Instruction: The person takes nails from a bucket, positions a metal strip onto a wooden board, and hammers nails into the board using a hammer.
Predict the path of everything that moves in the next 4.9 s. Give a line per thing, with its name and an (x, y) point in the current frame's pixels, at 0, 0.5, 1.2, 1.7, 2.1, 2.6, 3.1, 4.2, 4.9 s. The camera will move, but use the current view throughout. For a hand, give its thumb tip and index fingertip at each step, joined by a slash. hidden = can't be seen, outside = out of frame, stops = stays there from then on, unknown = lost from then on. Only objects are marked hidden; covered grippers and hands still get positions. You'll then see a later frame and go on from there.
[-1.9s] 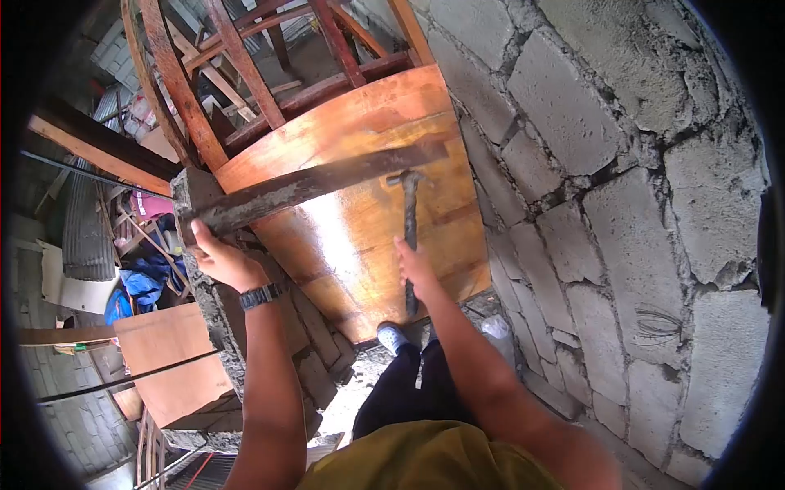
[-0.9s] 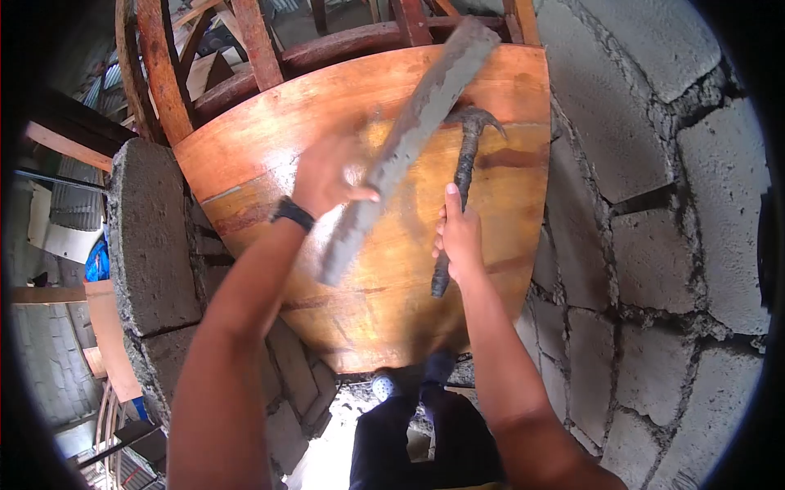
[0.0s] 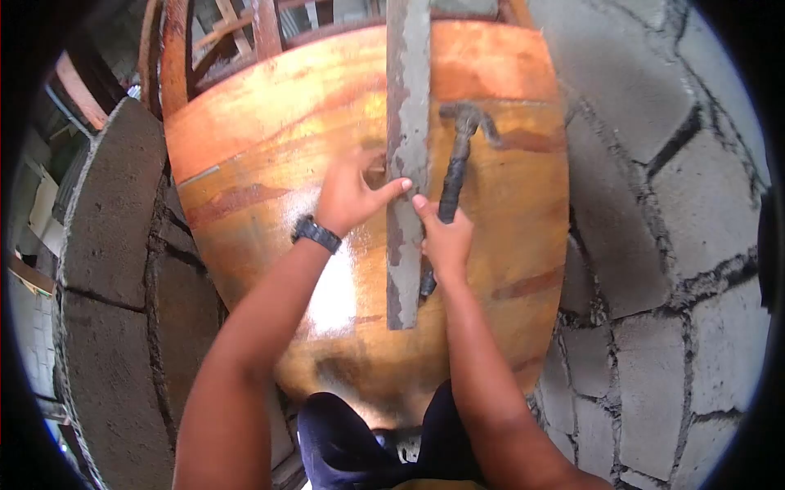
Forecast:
claw hammer with black wrapped handle: (454, 181) (462, 195) (512, 171) (473, 141) (498, 143) (483, 115) (460, 113) stops
long gray cement-stained strip: (407, 141) (404, 147) (384, 97) (372, 99) (375, 94) (348, 80) (344, 81) (333, 86) (347, 82)
left hand: (407, 190)/(383, 156) (422, 180)/(384, 166) (360, 126)/(345, 89) (354, 121)/(343, 83) (351, 115)/(337, 77) (340, 100)/(321, 67) (322, 83)/(298, 73) (263, 177)/(266, 172) (269, 128)/(254, 117)
right hand: (414, 199)/(426, 214) (432, 205)/(435, 221) (488, 203)/(491, 224) (463, 161)/(462, 193) (493, 168)/(482, 195) (479, 133)/(465, 165) (451, 132)/(459, 151) (451, 128)/(456, 154) (447, 129)/(452, 150)

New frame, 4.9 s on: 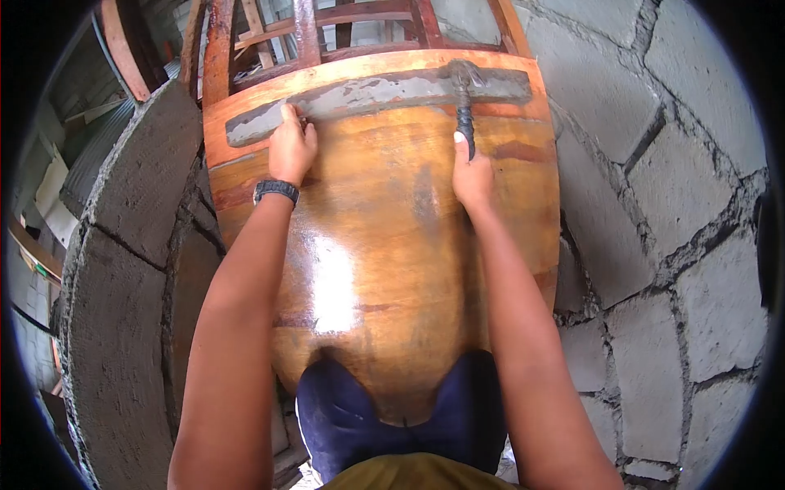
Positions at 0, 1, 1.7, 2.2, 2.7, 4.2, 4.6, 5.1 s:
claw hammer with black wrapped handle: (465, 125) (466, 124) (466, 123) (466, 120) (465, 121) (488, 138) (492, 137) (494, 138)
small metal nail: hidden (400, 378) (400, 355) (403, 347) hidden (452, 68) (455, 68) (449, 59)
left hand: (310, 123)/(298, 112) (403, 360)/(397, 362) (392, 357)/(393, 361) (397, 354)/(407, 355) (386, 185)/(376, 198) (448, 64)/(444, 63) (449, 66)/(442, 63) (445, 56)/(437, 59)
right hand: (456, 135)/(459, 156) (459, 133)/(462, 157) (458, 133)/(460, 156) (458, 134)/(460, 158) (459, 134)/(458, 157) (487, 150)/(475, 179) (492, 150)/(480, 178) (495, 152)/(481, 182)

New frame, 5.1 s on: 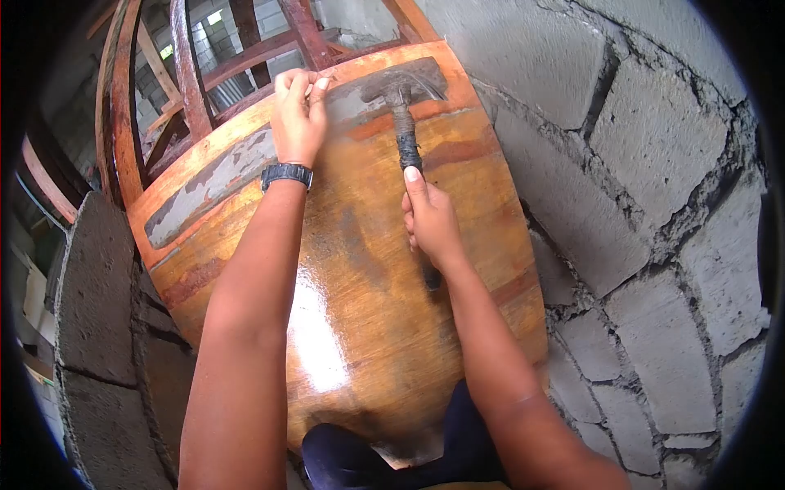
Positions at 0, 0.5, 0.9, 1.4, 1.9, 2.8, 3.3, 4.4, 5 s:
claw hammer with black wrapped handle: (408, 154) (413, 166) (412, 168) (430, 143) (413, 136) (435, 130) (435, 113) (391, 90) (427, 121)
small metal nail: (329, 78) (330, 84) (342, 82) (349, 82) (356, 78) (362, 86) (362, 86) (355, 100) (355, 100)
left hand: (322, 78)/(317, 84) (330, 83)/(325, 86) (340, 87)/(335, 84) (349, 90)/(343, 83) (348, 95)/(349, 84) (352, 95)/(350, 86) (351, 96)/(347, 86) (278, 157)/(247, 132) (276, 159)/(246, 131)
right hand: (412, 171)/(409, 211) (416, 180)/(412, 219) (416, 183)/(412, 223) (425, 165)/(430, 191) (411, 159)/(424, 183) (428, 150)/(442, 170) (413, 138)/(425, 159) (365, 109)/(405, 77) (428, 148)/(429, 180)

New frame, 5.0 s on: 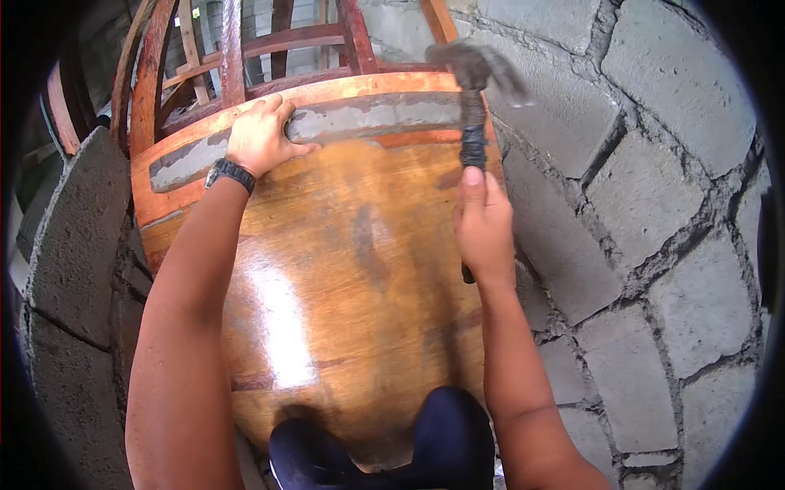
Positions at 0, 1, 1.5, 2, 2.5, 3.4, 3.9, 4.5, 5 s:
claw hammer with black wrapped handle: (473, 147) (459, 157) (556, 178) (616, 221) (636, 220) (488, 160) (442, 181) (444, 168) (454, 157)
right hand: (472, 169)/(461, 196) (458, 180)/(456, 192) (497, 201)/(481, 197) (542, 215)/(508, 189) (632, 237)/(562, 187) (491, 180)/(476, 209) (445, 190)/(438, 221) (444, 168)/(440, 197) (485, 161)/(464, 180)

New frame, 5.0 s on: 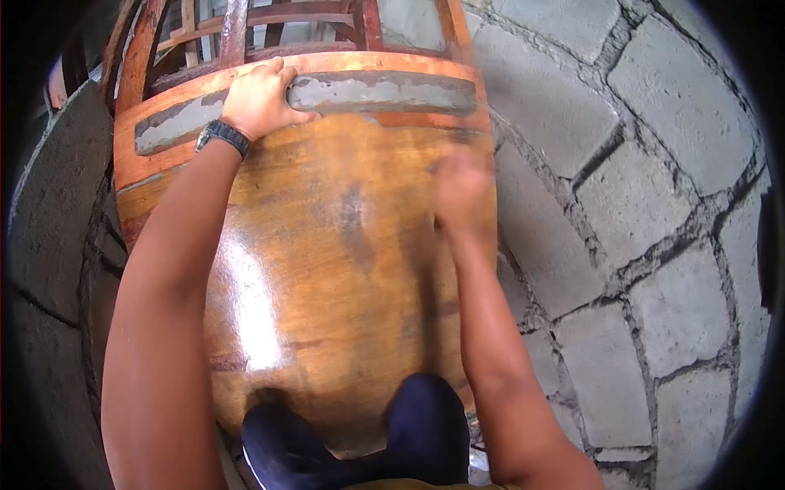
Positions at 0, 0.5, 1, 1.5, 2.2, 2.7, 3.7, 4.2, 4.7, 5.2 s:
claw hammer with black wrapped handle: (461, 141) (716, 203) (617, 127) (435, 213) (418, 343) (411, 345) (409, 351) (408, 347) (397, 336) (271, 129)
small metal nail: hidden hidden hidden hidden hidden hidden hidden (205, 87) (221, 85) (229, 86)
left hand: (310, 116)/(291, 73) (309, 114)/(290, 73) (310, 115)/(290, 75) (310, 118)/(293, 75) (185, 145)/(179, 104) (183, 144)/(178, 108) (195, 122)/(200, 129) (196, 89)/(201, 90) (207, 89)/(214, 88) (214, 98)/(220, 89)
right hand: (493, 148)/(467, 165) (736, 244)/(687, 176) (635, 136)/(559, 144) (434, 227)/(426, 264) (425, 349)/(411, 379) (415, 352)/(403, 381) (420, 347)/(404, 377) (418, 348)/(403, 377) (404, 346)/(389, 373) (268, 169)/(285, 180)

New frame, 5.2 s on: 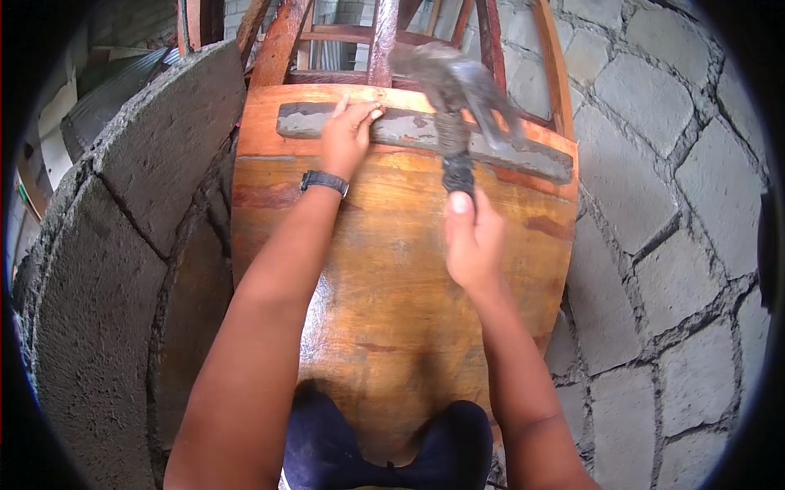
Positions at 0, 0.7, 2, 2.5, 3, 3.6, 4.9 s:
claw hammer with black wrapped handle: (456, 165) (448, 145) (624, 211) (624, 179) (613, 148) (615, 145) (415, 183)
left hand: (374, 112)/(380, 106) (375, 108)/(380, 104) (332, 106)/(322, 102) (330, 105)/(321, 101) stops
right hand: (456, 196)/(450, 207) (447, 172)/(448, 202) (564, 232)/(507, 203) (649, 209)/(552, 164) (632, 167)/(559, 171) (630, 157)/(571, 181) (413, 197)/(420, 231)

